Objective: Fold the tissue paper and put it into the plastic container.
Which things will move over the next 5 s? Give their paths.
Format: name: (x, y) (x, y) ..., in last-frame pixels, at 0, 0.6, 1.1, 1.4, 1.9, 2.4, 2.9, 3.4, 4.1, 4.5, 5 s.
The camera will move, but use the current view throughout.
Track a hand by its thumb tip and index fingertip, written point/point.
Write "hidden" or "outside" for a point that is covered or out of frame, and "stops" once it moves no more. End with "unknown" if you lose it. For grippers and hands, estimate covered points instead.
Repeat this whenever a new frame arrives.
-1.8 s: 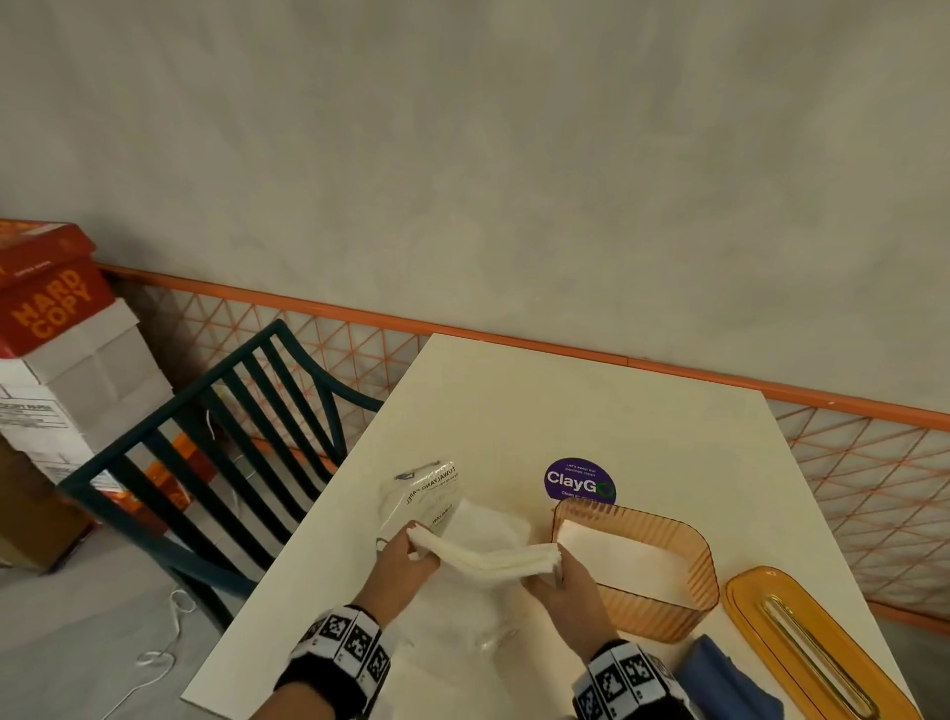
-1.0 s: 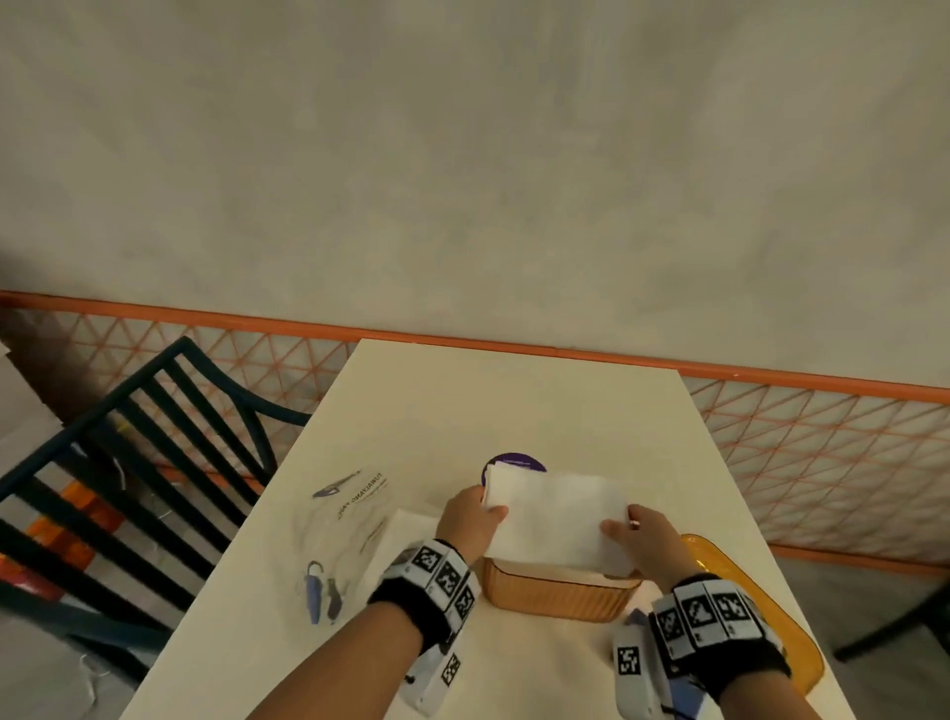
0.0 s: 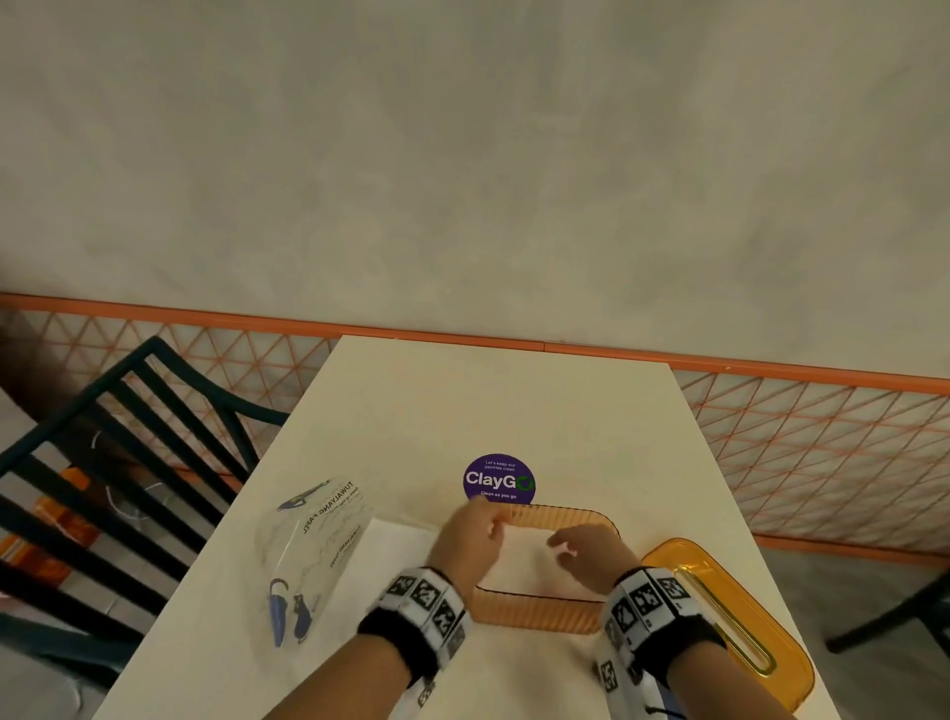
white folded tissue paper: (377, 572) (401, 593) (407, 596) (386, 578) (467, 531) (540, 537) (551, 558) (545, 558) (538, 562) stops
white folded tissue paper: hidden hidden hidden hidden hidden (374, 584) (374, 584) (374, 584) (405, 596) (385, 604) (455, 576)
left hand: (498, 520)/(506, 521) (377, 575)/(351, 545) (381, 579)/(374, 563) (383, 546)/(382, 511) (405, 483)/(428, 476) (477, 514)/(460, 453) (507, 562)/(523, 512) (527, 577)/(535, 553) (386, 588)/(352, 552) (382, 595)/(364, 565) (459, 544)/(473, 508)
right hand: (559, 546)/(546, 533) (591, 550)/(617, 519) (591, 549)/(619, 518) (566, 505)/(597, 467) (516, 482)/(503, 472) (586, 521)/(590, 512) (593, 540)/(593, 513) (566, 574)/(551, 533) (610, 556)/(616, 535) (601, 558)/(616, 532) (482, 486)/(485, 486)

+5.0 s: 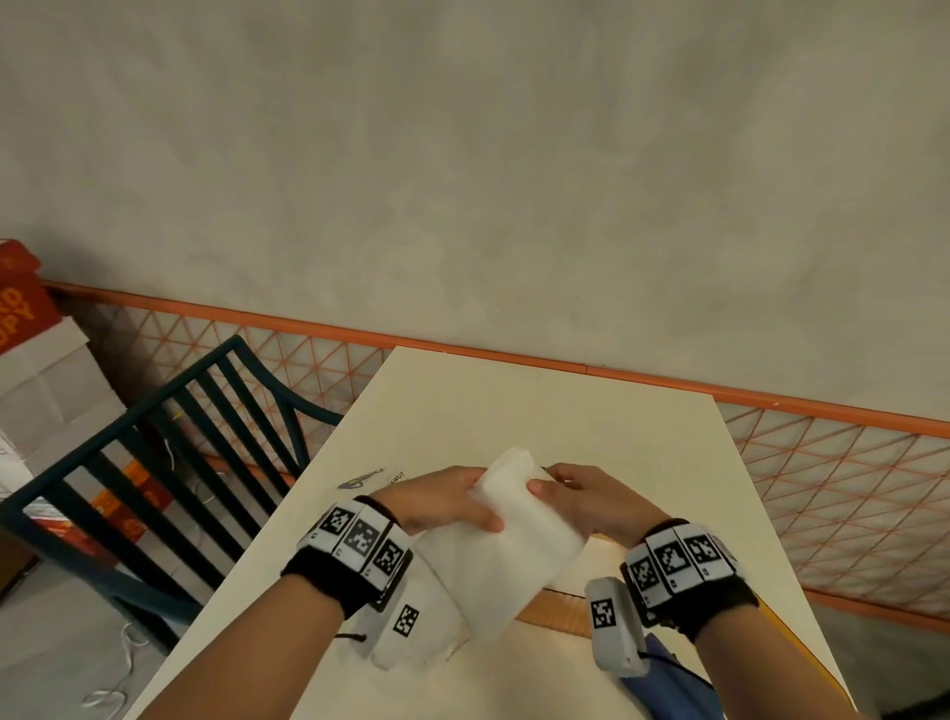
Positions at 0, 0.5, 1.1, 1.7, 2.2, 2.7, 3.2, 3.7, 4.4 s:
white folded tissue paper: (502, 543) (543, 492) (581, 555) (568, 562) (568, 562) (568, 562) (568, 562) (568, 562) hidden
white folded tissue paper: hidden hidden (418, 566) (418, 566) (445, 576) (436, 582) (488, 526) (539, 499) (580, 560)
left hand: (502, 527)/(515, 499) (502, 488)/(504, 476) (521, 528)/(532, 487) (530, 521)/(539, 510) (425, 576)/(394, 550) (429, 573)/(409, 549) (488, 510)/(494, 474) (496, 478)/(472, 457) (527, 531)/(526, 468)
right hand: (525, 478)/(527, 481) (594, 477)/(586, 471) (635, 552)/(635, 534) (587, 558)/(590, 530) (626, 571)/(653, 525) (624, 573)/(651, 527) (524, 468)/(523, 453) (581, 463)/(577, 464) (625, 558)/(633, 552)

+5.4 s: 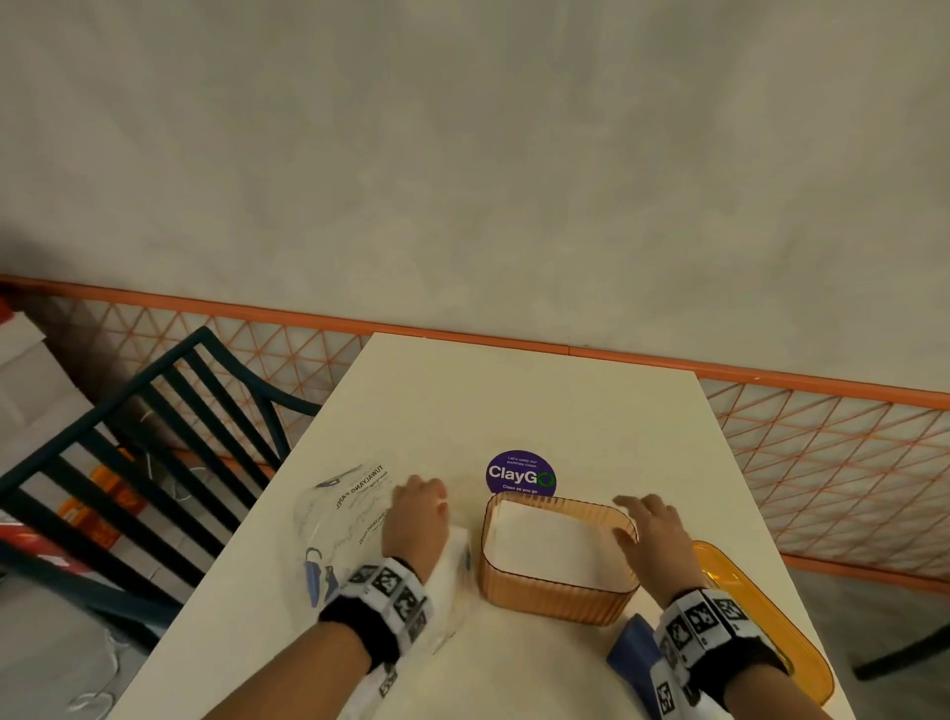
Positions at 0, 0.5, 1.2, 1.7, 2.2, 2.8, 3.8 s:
white folded tissue paper: (442, 582) (426, 576) (396, 521) (535, 470) (566, 532) (565, 530) (592, 468)
left hand: (448, 494)/(448, 486) (410, 579)/(384, 545) (406, 508)/(410, 471) (476, 473)/(478, 456) (514, 522)/(512, 492) (505, 528)/(513, 478) (580, 472)/(560, 418)
right hand: (609, 525)/(610, 492) (608, 540)/(632, 506) (570, 466)/(590, 437) (574, 443)/(570, 432) (609, 536)/(608, 520) (605, 529)/(607, 500) (603, 458)/(604, 456)

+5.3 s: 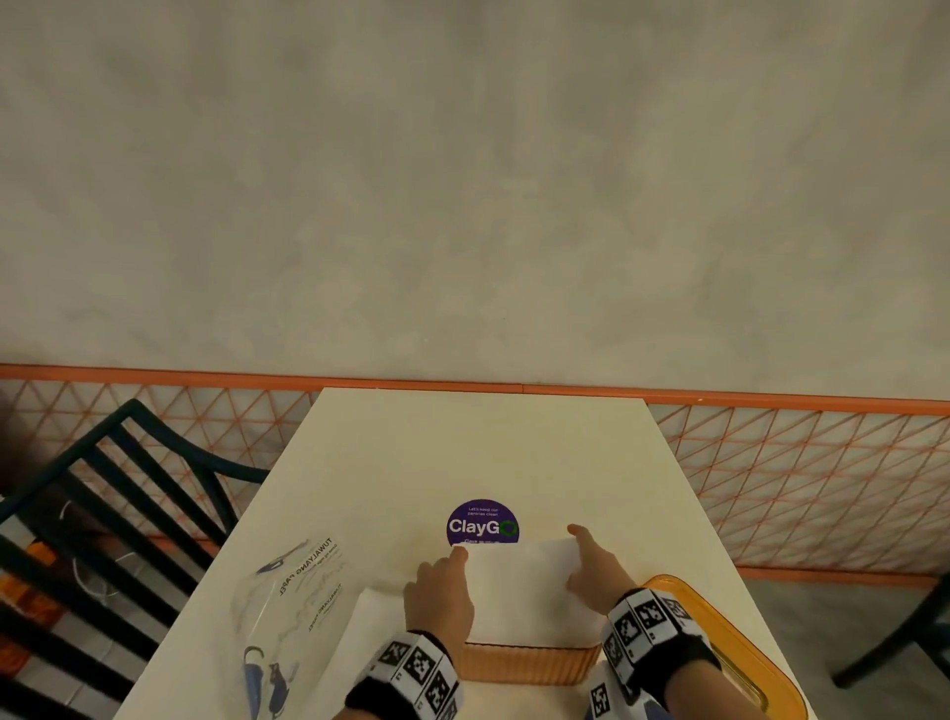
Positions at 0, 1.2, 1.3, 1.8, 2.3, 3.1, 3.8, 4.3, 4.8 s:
white folded tissue paper: (522, 591) (515, 622) stops
white folded tissue paper: (362, 641) (362, 641) (362, 641) (377, 674) (373, 676) (329, 618) (463, 566) (497, 530) (514, 536)
left hand: (447, 579)/(464, 543) (485, 564)/(488, 536) (415, 547)/(418, 543) (382, 664)/(332, 638) (376, 671)/(317, 630) (369, 573)/(377, 529) (480, 532)/(490, 495) (483, 531)/(487, 529) (469, 540)/(475, 515)
right hand: (576, 575)/(570, 523) (562, 583)/(553, 554) (589, 563)/(587, 540) (591, 584)/(590, 567) (590, 588)/(591, 569) (556, 525)/(570, 497) (530, 483)/(506, 506) (535, 484)/(521, 467) (561, 533)/(565, 499)

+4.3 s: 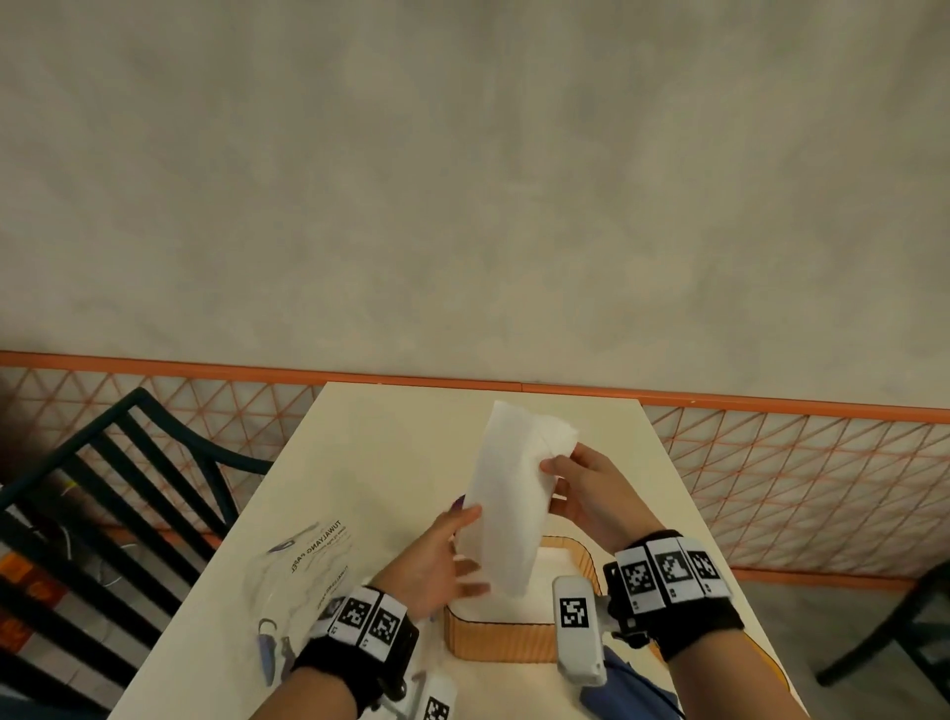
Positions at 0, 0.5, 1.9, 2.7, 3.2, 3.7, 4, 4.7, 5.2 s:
white folded tissue paper: (514, 494) (523, 509) (516, 583) (517, 587) (517, 587) (517, 587) (517, 587) (517, 587) hidden
white folded tissue paper: hidden (367, 610) (367, 610) (396, 641) (391, 635) (374, 604) (456, 544) (525, 535) (521, 572)
left hand: (490, 510)/(492, 512) (475, 522)/(481, 499) (485, 586)/(489, 564) (374, 643)/(351, 613) (368, 652)/(343, 625) (376, 587)/(378, 570) (454, 537)/(461, 524) (468, 527)/(471, 509) (464, 570)/(456, 507)
right hand: (540, 467)/(528, 451) (563, 515)/(567, 484) (558, 601)/(532, 570) (590, 584)/(587, 537) (585, 584)/(588, 536) (568, 531)/(576, 500) (479, 499)/(477, 481) (582, 523)/(581, 507) (568, 558)/(568, 519)

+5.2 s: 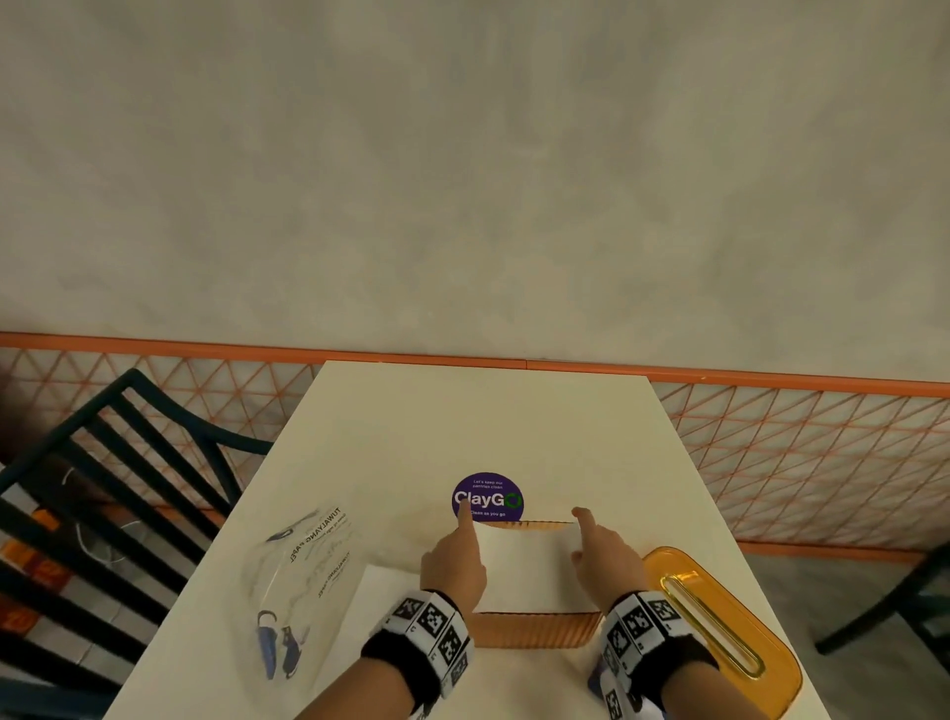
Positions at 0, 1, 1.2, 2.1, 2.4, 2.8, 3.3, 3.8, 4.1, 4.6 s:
white folded tissue paper: (528, 567) (528, 589) (528, 589) (528, 589) (528, 589) (528, 589) (528, 589) hidden hidden hidden
white folded tissue paper: (365, 615) (396, 627) (394, 627) (457, 548) (514, 504) (538, 541) (536, 521) (530, 566) (528, 566) (531, 573)
left hand: (468, 557)/(460, 492) (383, 626)/(338, 613) (385, 640)/(331, 606) (460, 544)/(471, 500) (462, 515)/(461, 484) (495, 538)/(493, 505) (479, 520)/(469, 483) (487, 558)/(490, 497) (475, 598)/(502, 565) (502, 600)/(500, 568)
right hand: (576, 544)/(576, 504) (595, 555)/(598, 530) (592, 560)/(600, 536) (478, 511)/(475, 470) (547, 489)/(542, 464) (565, 548)/(569, 523) (580, 529)/(583, 499) (574, 560)/(578, 498) (573, 591)/(547, 550) (565, 597)/(544, 563)

